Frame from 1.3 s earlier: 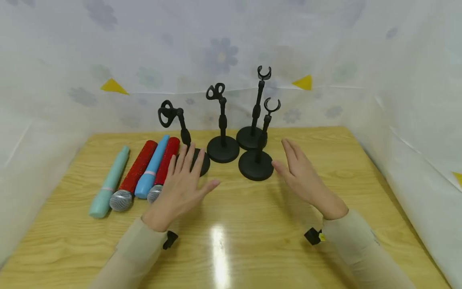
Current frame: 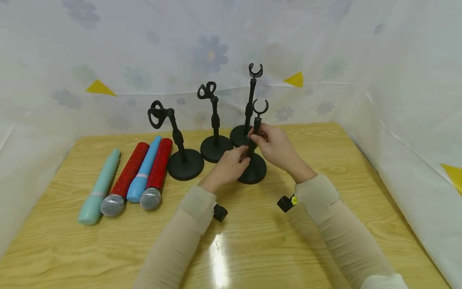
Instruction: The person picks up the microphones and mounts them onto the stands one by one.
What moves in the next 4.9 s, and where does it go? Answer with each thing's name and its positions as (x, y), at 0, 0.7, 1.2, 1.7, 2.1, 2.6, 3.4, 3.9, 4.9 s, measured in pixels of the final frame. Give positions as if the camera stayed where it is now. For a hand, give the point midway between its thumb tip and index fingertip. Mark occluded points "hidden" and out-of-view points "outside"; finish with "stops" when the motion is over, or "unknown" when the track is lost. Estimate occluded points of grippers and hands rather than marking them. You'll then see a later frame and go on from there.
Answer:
black microphone stand: (253, 144) (251, 152) (249, 157) stops
left hand: (254, 153) (252, 161) (251, 169) (250, 171) (234, 170) (188, 162) (156, 164) (160, 172) (171, 175)
right hand: (252, 136) (250, 145) (248, 152) stops

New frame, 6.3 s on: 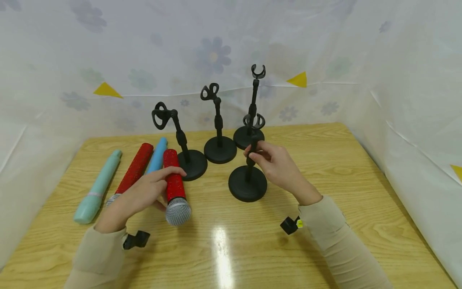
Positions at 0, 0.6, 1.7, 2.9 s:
red microphone with silver head: (174, 185) (184, 180) (204, 146) (241, 103)
left hand: (178, 178) (189, 180) (212, 152) (248, 106)

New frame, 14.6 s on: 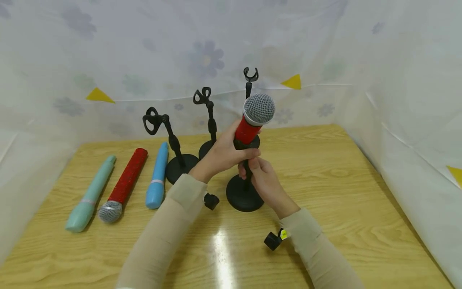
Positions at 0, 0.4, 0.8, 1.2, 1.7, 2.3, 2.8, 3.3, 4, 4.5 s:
red microphone with silver head: (248, 131) (248, 130) (247, 129) (255, 138) stops
left hand: (262, 135) (259, 140) (258, 137) (262, 138) (264, 139) (266, 141) (264, 139) (263, 139) (252, 166) (254, 166)
right hand: (249, 165) (249, 166) (248, 166) (246, 163) (247, 162) (246, 164) (246, 167) (241, 182) (246, 186) (248, 190)

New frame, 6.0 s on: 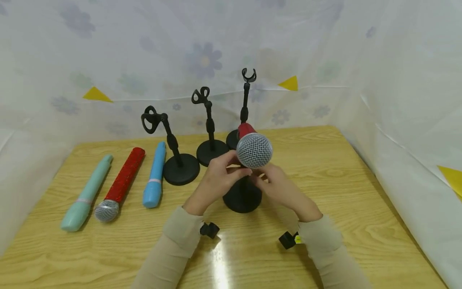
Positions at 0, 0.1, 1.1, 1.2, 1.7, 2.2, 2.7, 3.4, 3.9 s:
red microphone with silver head: (250, 140) (250, 140) (251, 138) (252, 140) (252, 132) stops
right hand: (250, 173) (253, 166) (246, 150) (247, 154) (247, 143) stops

